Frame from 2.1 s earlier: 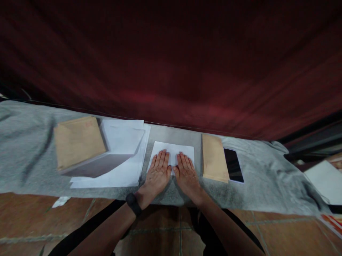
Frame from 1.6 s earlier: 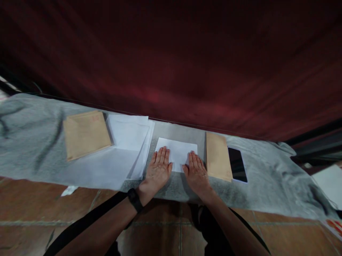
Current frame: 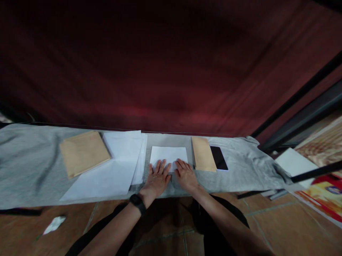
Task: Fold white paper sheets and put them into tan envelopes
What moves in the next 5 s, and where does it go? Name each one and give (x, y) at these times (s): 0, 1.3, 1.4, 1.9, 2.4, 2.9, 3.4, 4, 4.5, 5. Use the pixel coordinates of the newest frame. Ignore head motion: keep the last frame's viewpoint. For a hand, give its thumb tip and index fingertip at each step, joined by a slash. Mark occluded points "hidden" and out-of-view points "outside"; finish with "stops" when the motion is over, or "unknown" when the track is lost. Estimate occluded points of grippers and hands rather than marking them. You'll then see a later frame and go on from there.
left hand: (168, 177)/(170, 167) (170, 158)/(170, 150) (170, 158)/(170, 150) (171, 158)/(170, 150) (170, 160)/(166, 152) (166, 161)/(165, 152) (164, 163)/(160, 153) (171, 166)/(172, 157) stops
right hand: (176, 170)/(175, 162) (174, 157)/(172, 152) (174, 157)/(172, 151) (174, 158)/(174, 150) (175, 159)/(178, 151) (172, 162)/(172, 153) (172, 163)/(174, 154) (174, 164)/(177, 153) (177, 163)/(179, 154) (174, 165)/(172, 156)

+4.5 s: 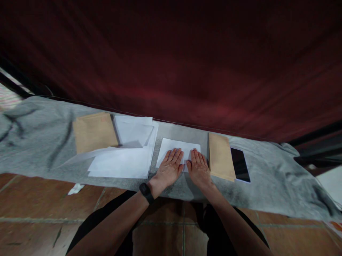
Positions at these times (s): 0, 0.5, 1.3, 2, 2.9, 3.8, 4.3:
left hand: (183, 165)/(183, 154) (181, 165)/(183, 154) (179, 160)/(182, 150) (182, 153)/(181, 144) (180, 156)/(180, 146) (178, 156)/(178, 146) (180, 159)/(182, 149)
right hand: (189, 162)/(192, 151) (185, 163)/(184, 152) (185, 164)/(186, 152) (185, 164)/(186, 153) (190, 162)/(192, 153) (183, 157)/(186, 147) (184, 158)/(188, 147)

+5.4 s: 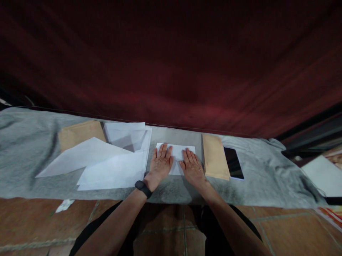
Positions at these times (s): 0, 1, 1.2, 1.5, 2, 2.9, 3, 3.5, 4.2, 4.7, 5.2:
left hand: (171, 158)/(171, 148) (176, 161)/(176, 150) (175, 161)/(176, 151) (174, 161)/(176, 151) (173, 160)/(171, 149) (174, 160)/(171, 149) (174, 160)/(171, 149) (174, 160)/(171, 150) (180, 159)/(180, 150) (173, 155)/(169, 146) (169, 156)/(163, 146)

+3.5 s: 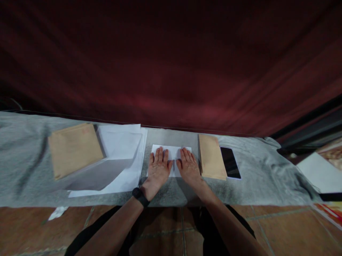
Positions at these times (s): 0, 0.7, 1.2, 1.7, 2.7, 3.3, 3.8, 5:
left hand: (170, 162)/(167, 151) (177, 161)/(176, 151) (169, 157)/(164, 147) (164, 158)/(159, 148) (164, 158)/(156, 148) (169, 162)/(166, 151) (162, 162)/(156, 152) (156, 156)/(153, 147)

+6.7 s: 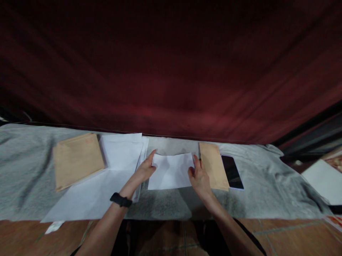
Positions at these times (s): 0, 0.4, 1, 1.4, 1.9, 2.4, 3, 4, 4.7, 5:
right hand: (191, 169)/(192, 157) (176, 173)/(175, 162) (179, 174)/(175, 162) (179, 172)/(181, 160) (182, 171)/(187, 160) (177, 174)/(176, 162) (179, 174)/(176, 162) (182, 173)/(185, 161) (177, 177)/(177, 165) (178, 174)/(179, 163)

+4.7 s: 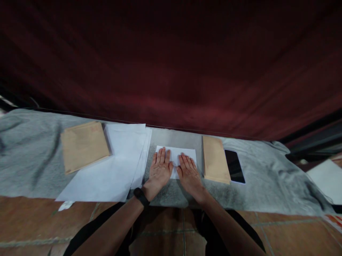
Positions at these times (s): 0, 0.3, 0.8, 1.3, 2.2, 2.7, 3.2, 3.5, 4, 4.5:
folded white paper sheet: (175, 162) (175, 162) (175, 162) (175, 163) (175, 162) (174, 160) (176, 155) (171, 157) (175, 159) (176, 158)
left hand: (170, 163)/(168, 151) (173, 165)/(175, 153) (173, 167)/(175, 155) (172, 169)/(175, 157) (164, 163)/(162, 151) (159, 159)/(149, 144) (165, 163)/(160, 154) (152, 158)/(155, 150) (164, 169)/(164, 165) (164, 163)/(164, 150)
right hand: (179, 168)/(179, 157) (180, 165)/(181, 154) (182, 166)/(184, 155) (184, 168)/(189, 156) (186, 169)/(188, 158) (183, 168)/(183, 156) (185, 169)/(175, 160) (182, 168)/(176, 164) (185, 168)/(184, 162) (188, 167)/(194, 153)

